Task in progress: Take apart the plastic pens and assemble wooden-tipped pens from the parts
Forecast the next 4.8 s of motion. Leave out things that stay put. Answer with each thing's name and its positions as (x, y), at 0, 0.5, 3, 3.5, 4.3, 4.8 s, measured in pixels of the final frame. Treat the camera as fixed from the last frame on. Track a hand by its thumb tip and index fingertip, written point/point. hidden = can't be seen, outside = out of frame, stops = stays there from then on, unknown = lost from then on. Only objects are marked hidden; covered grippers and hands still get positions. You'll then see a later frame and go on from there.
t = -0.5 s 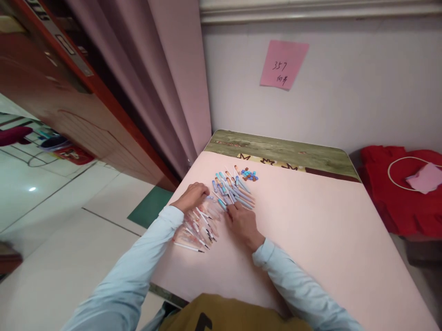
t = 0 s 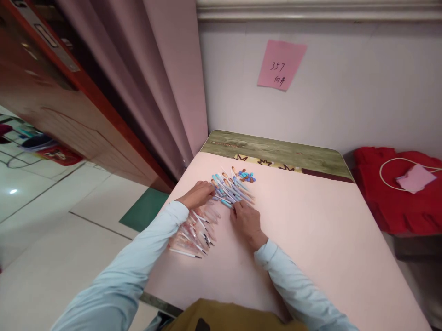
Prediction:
left hand: (212, 195)/(213, 197) (222, 199)/(223, 177) (262, 226)/(256, 217) (269, 234)/(264, 235) (277, 152)/(286, 188) (277, 181)/(274, 203)
right hand: (233, 209)/(234, 210) (230, 211)/(249, 189) (278, 220)/(274, 217) (270, 225)/(267, 231) (321, 158)/(294, 191) (288, 175)/(280, 197)

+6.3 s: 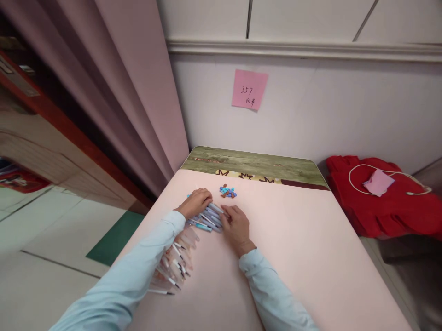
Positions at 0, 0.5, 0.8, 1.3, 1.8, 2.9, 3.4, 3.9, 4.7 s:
bunch of blue plastic pens: (208, 217) (202, 226) (200, 220) stops
slim peach pen barrel: hidden (209, 221) (210, 222) (213, 221) (227, 225) (237, 214) (243, 218) (252, 224) hidden
white ink refill: hidden hidden (193, 194) (220, 197) stops
left hand: (212, 200)/(212, 202) (201, 206)/(204, 204) (188, 183)/(191, 179) (202, 193)/(206, 193) (201, 200)/(203, 196) (240, 218)/(242, 217) (243, 218)/(249, 219) (250, 222)/(253, 233) unknown
right hand: (223, 214)/(221, 207) (219, 232)/(215, 224) (221, 233)/(217, 226) (226, 230)/(221, 225) (240, 228)/(237, 224) (244, 224)/(246, 224) (258, 217)/(252, 219) (256, 219)/(249, 218) (227, 199)/(225, 200)

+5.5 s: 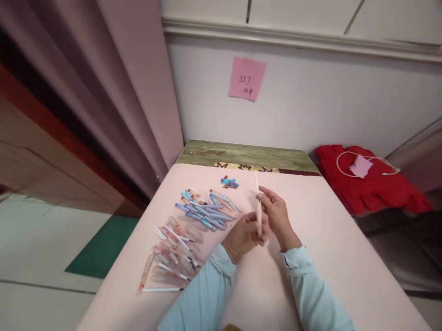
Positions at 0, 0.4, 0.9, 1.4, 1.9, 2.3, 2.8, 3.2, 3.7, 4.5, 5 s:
slim peach pen barrel: (259, 220) (255, 207) (257, 203) (257, 204) (257, 203) (257, 211) (261, 213) (262, 206) (255, 208) (259, 206) (262, 206)
white ink refill: (257, 183) (289, 178) (284, 179) (277, 181) (271, 183) (263, 194) (264, 194) (265, 190) (251, 197) hidden hidden
left hand: (258, 226)/(264, 224) (259, 207)/(260, 203) (259, 208)/(259, 204) (259, 207)/(260, 204) (258, 207)/(260, 204) (260, 210)/(263, 209) (264, 210)/(265, 211) (264, 211)/(260, 209) (273, 236)/(275, 230) (266, 248)/(267, 253) (254, 247)/(258, 250)
right hand: (257, 194)/(257, 190) (283, 183)/(284, 180) (279, 185)/(277, 184) (275, 187)/(272, 187) (269, 191)/(266, 193) (278, 186)/(271, 179) (269, 192)/(264, 193) (263, 195)/(265, 202) (252, 203)/(255, 205) (227, 196)/(227, 199) (202, 196)/(203, 195)

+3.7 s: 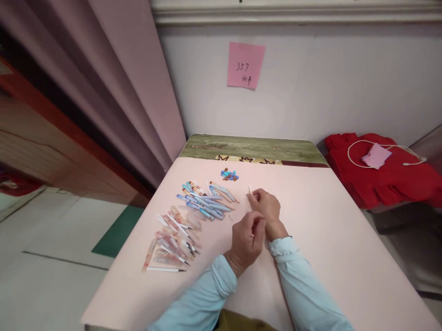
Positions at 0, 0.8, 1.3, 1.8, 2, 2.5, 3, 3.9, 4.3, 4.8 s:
peach pen barrel with orange end: hidden hidden (196, 189) (197, 181) (225, 184) (246, 217) (249, 216) (254, 218) (257, 220) (257, 220)
left hand: (264, 226)/(267, 220) (258, 238)/(259, 243) (249, 237)/(252, 240) (250, 233)/(251, 239) (239, 216)/(240, 215) (245, 216)/(244, 212) (245, 217)/(246, 211) (253, 224)/(250, 216) (254, 225)/(254, 218) (252, 221)/(252, 219)
right hand: (250, 195)/(253, 197) (222, 187)/(223, 191) (201, 188)/(202, 187) (204, 183)/(205, 185) (226, 190)/(228, 192) (252, 220)/(253, 221) (256, 223)/(257, 218) (263, 217)/(260, 214) (258, 226)/(259, 219) (266, 223)/(268, 217)

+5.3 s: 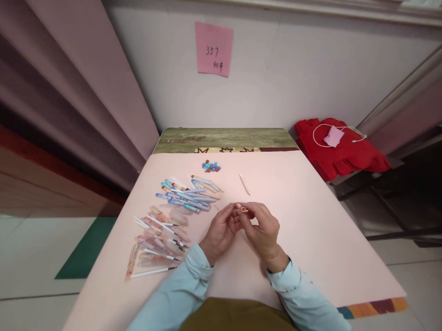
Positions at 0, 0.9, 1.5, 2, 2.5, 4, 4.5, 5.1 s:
slim peach pen barrel: (244, 186) (244, 186) (244, 186) (244, 186) (244, 186) (244, 186) (243, 187) (247, 206)
peach pen barrel with orange end: (242, 209) (236, 214) (230, 216) (202, 212) (225, 219) (228, 199) (225, 200) (233, 204)
left hand: (234, 205)/(240, 206) (237, 210)/(238, 212) (220, 209)/(223, 211) (195, 211)/(199, 212) (217, 214)/(221, 217) (222, 196)/(224, 199) (220, 198)/(223, 197) (227, 198)/(231, 203)
right hand: (243, 212)/(239, 206) (240, 215)/(235, 211) (239, 223)/(237, 212) (229, 212)/(227, 211) (228, 205)/(228, 208) (251, 198)/(249, 200) (243, 189)/(246, 189) (253, 213)/(254, 214)

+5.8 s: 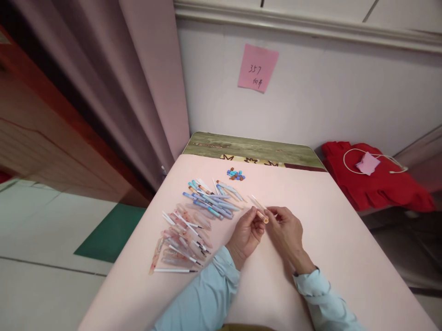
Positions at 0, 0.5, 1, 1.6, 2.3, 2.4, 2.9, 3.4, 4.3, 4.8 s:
slim peach pen barrel: (259, 205) (255, 197) (262, 194) (271, 190) stops
peach pen barrel with orange end: (262, 217) (260, 219) (258, 222) (256, 220) (252, 219) (252, 218) (252, 209) (252, 210) (257, 211) (257, 212)
left hand: (256, 207)/(260, 214) (256, 207)/(258, 213) (254, 208)/(260, 217) (251, 207)/(257, 214) (249, 206)/(252, 212) (248, 205)/(252, 211) (247, 204)/(251, 207) (248, 206)/(252, 208) (253, 205)/(254, 209) (252, 205)/(255, 209)
right hand: (267, 210)/(267, 212) (254, 195)/(253, 192) (228, 192)/(225, 193) (224, 188)/(223, 190) (224, 181)/(224, 182) (234, 177)/(235, 178) (282, 215)/(279, 213) (278, 228)/(276, 226) (273, 220)/(269, 222) (286, 214)/(282, 214)

